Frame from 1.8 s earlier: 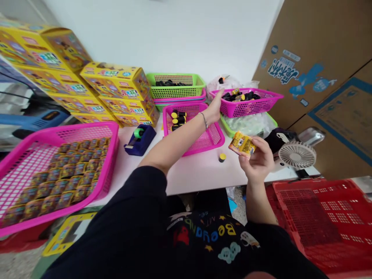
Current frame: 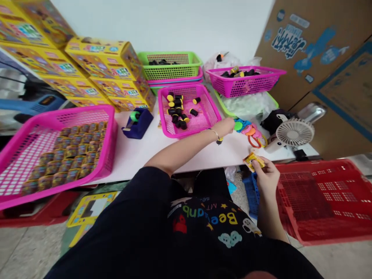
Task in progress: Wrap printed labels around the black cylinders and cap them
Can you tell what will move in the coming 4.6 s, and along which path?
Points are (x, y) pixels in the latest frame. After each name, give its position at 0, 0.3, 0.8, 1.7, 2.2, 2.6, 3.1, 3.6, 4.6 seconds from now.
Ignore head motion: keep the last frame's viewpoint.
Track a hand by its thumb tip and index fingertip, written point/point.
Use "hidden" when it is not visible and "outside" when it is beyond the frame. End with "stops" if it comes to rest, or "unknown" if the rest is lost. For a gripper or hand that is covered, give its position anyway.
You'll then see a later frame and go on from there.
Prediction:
stack of yellow printed labels: (253, 161) (246, 160) (186, 156) (160, 143) stops
black cylinder with yellow cap: (219, 141) (219, 141) (219, 141) (188, 107) (176, 93) (193, 79) (179, 80) (173, 79) (160, 82)
yellow printed label sleeve: hidden hidden hidden hidden (157, 110) (177, 94) (181, 99) (165, 87) (161, 86)
left hand: (239, 132)/(237, 127) (245, 128)/(242, 126) (186, 156)/(185, 155) (163, 150)/(167, 150) (152, 110)/(158, 110) (182, 98)/(177, 97) (173, 103)/(174, 78) (172, 88)/(156, 61) (170, 87)/(131, 50)
right hand: (252, 160)/(255, 157) (245, 158)/(247, 155) (203, 152)/(208, 139) (184, 114)/(192, 102) (170, 98)/(177, 85) (187, 85)/(198, 72) (177, 73)/(191, 75) (171, 82)/(190, 83) (165, 101)/(160, 77)

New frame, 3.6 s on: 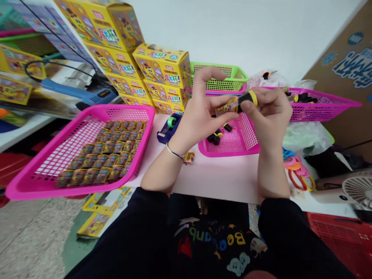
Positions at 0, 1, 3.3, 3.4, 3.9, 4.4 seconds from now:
black cylinder with yellow cap: (245, 102) (225, 102) hidden hidden hidden hidden
black cylinder with yellow cap: hidden hidden (216, 137) (216, 139) (220, 112) (250, 108)
left hand: (236, 109)/(228, 78) (237, 110)/(207, 64) unknown
right hand: (242, 105)/(256, 107) (218, 119)/(224, 95) (217, 136)/(217, 131) (214, 146)/(214, 140) (217, 115)/(215, 112) (241, 102)/(250, 95)

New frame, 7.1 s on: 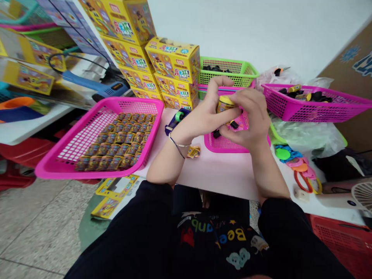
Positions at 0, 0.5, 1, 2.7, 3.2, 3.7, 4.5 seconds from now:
black cylinder with yellow cap: (226, 105) (228, 113) (229, 122) hidden hidden hidden hidden
yellow printed label sleeve: (224, 109) (227, 117) (226, 126) hidden hidden hidden hidden
black cylinder with yellow cap: hidden hidden hidden (220, 138) (238, 102) (250, 109) (262, 99)
yellow printed label sleeve: hidden hidden hidden hidden hidden (193, 149) (237, 117)
left hand: (235, 107)/(234, 84) (234, 120)/(227, 99) (238, 131)/(232, 105) unknown
right hand: (222, 121)/(227, 96) (217, 131)/(224, 109) (221, 134)/(222, 121) (218, 140)/(218, 135) (234, 113)/(242, 98) (246, 118)/(250, 102) (269, 89)/(258, 90)

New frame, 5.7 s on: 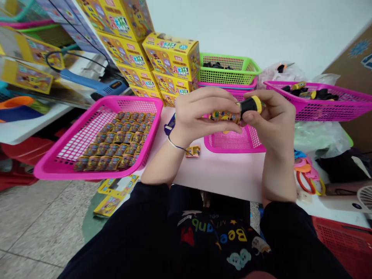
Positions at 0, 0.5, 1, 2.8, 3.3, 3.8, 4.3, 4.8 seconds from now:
black cylinder with yellow cap: (249, 107) (237, 105) (228, 100) hidden hidden hidden hidden hidden
yellow printed label sleeve: (224, 116) (223, 109) (225, 104) hidden hidden hidden hidden hidden
black cylinder with yellow cap: hidden hidden hidden (226, 124) (229, 111) (242, 105) (266, 99) (265, 101)
yellow printed label sleeve: hidden hidden hidden hidden hidden (194, 147) (233, 107) (241, 109)
left hand: (241, 129)/(243, 113) (233, 115)/(240, 77) (230, 106)/(223, 52) (158, 112)/(155, 107) (193, 159)/(202, 155) (191, 146)/(197, 144) (232, 105)/(232, 96) (235, 111)/(239, 91)
right hand: (243, 114)/(243, 98) (231, 115)/(238, 94) (224, 123)/(224, 98) (223, 132)/(223, 128) (228, 121)/(225, 111) (239, 118)/(237, 101) (260, 104)/(269, 89) (272, 99)/(269, 90)

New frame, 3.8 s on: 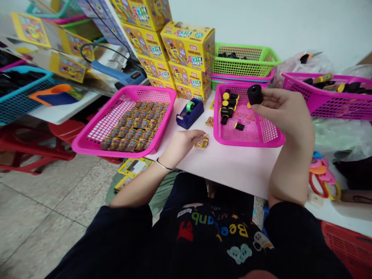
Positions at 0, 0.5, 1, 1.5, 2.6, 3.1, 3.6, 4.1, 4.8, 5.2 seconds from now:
black cylinder with yellow cap: (255, 95) (281, 86) (280, 89) (279, 83) (284, 85) (265, 88) (253, 100) (265, 110) (267, 119) (256, 102)
yellow printed label sleeve: (203, 137) (245, 96) (253, 98) (249, 149) (235, 106) (237, 90) (231, 92) (242, 92) (234, 120) (235, 105)
left hand: (200, 136)/(206, 135) (244, 94)/(245, 85) (247, 100)/(253, 79) (244, 105)/(249, 98) (244, 95)/(222, 110) (215, 64)/(232, 102) (206, 51)/(223, 98) (246, 123)/(256, 83) (252, 138)/(266, 118) (252, 112)/(253, 99)
right hand: (251, 109)/(249, 91) (275, 93)/(286, 75) (288, 86)/(286, 76) (282, 84)/(282, 74) (288, 84)/(288, 72) (273, 90)/(266, 80) (246, 112)/(252, 91) (257, 121)/(275, 96) (262, 124)/(257, 101) (248, 110)/(248, 88)

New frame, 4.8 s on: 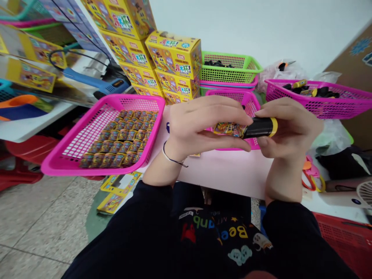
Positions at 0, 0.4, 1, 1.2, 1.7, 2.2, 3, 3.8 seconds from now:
black cylinder with yellow cap: (260, 128) (248, 111) (241, 111) (240, 109) (245, 111) (238, 104) (232, 115) (207, 136)
yellow printed label sleeve: (230, 129) (228, 114) (229, 112) (229, 110) (234, 112) (236, 108) (230, 120) (204, 139)
left hand: (249, 148)/(261, 129) (245, 121)/(244, 109) (243, 120)/(247, 104) (238, 129)/(248, 104) (242, 122)/(245, 89) (247, 113)/(245, 82) (243, 126)/(248, 84) (213, 150)/(208, 118)
right hand: (255, 132)/(250, 112) (240, 119)/(239, 99) (238, 116)/(234, 95) (242, 116)/(237, 93) (250, 120)/(243, 97) (232, 119)/(239, 97) (222, 129)/(229, 114) (204, 146)/(206, 127)

